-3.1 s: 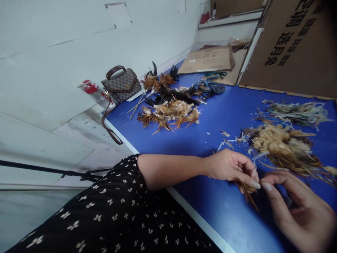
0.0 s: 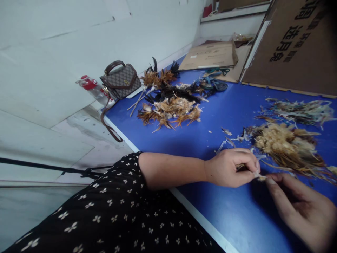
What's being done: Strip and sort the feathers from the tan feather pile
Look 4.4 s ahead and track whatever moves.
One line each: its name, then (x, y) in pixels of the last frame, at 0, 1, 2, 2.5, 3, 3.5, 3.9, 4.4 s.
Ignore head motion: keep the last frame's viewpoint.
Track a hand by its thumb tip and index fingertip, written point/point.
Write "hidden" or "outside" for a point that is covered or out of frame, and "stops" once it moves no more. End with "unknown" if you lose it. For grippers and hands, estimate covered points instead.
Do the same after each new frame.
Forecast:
small bunch of brown feathers: (250, 172) (248, 173) (246, 169) (263, 166) (248, 164) (246, 163) (247, 164) (247, 165)
left hand: (257, 182)/(251, 177) (266, 193)/(255, 176) (276, 187)/(252, 173) (275, 184)/(267, 162) (278, 180)/(256, 175) (273, 177)/(255, 174) (272, 179)/(255, 173) (272, 188)/(257, 176)
right hand: (267, 186)/(267, 182) (259, 187)/(260, 181) (252, 183)/(262, 194) (260, 183)/(263, 193) (254, 182)/(260, 187) (258, 187)/(262, 166) (261, 186)/(260, 179) (262, 181)/(262, 178)

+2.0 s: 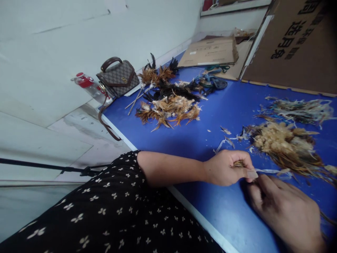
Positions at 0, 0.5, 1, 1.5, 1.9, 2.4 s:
small bunch of brown feathers: (245, 169) (262, 166) (247, 164) (245, 162) (246, 163) (246, 165)
left hand: (275, 187)/(251, 173) (274, 185)/(266, 161) (277, 180)/(255, 174) (271, 177)/(253, 174) (271, 179)/(254, 172) (270, 188)/(255, 176)
right hand: (250, 182)/(260, 193) (259, 182)/(262, 192) (252, 182)/(258, 186) (257, 186)/(261, 166) (259, 185)/(259, 179) (260, 181)/(261, 177)

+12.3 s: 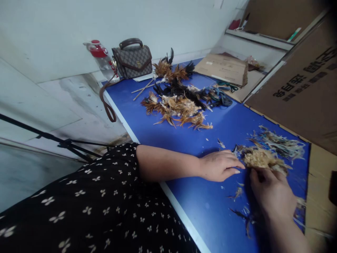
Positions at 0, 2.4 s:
left hand: (240, 173)/(244, 172) (257, 174)/(258, 174)
right hand: (252, 170)/(255, 169) (251, 179)/(244, 180)

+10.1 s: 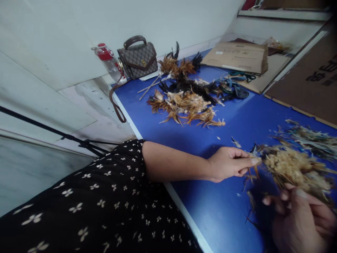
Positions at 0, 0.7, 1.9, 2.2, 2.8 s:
small tuft of tan feathers: (254, 167) (261, 182) (263, 182) stops
left hand: (276, 165)/(255, 167) (282, 186)/(263, 180) (280, 188)/(262, 181) (278, 190)/(262, 183) (285, 189)/(263, 190)

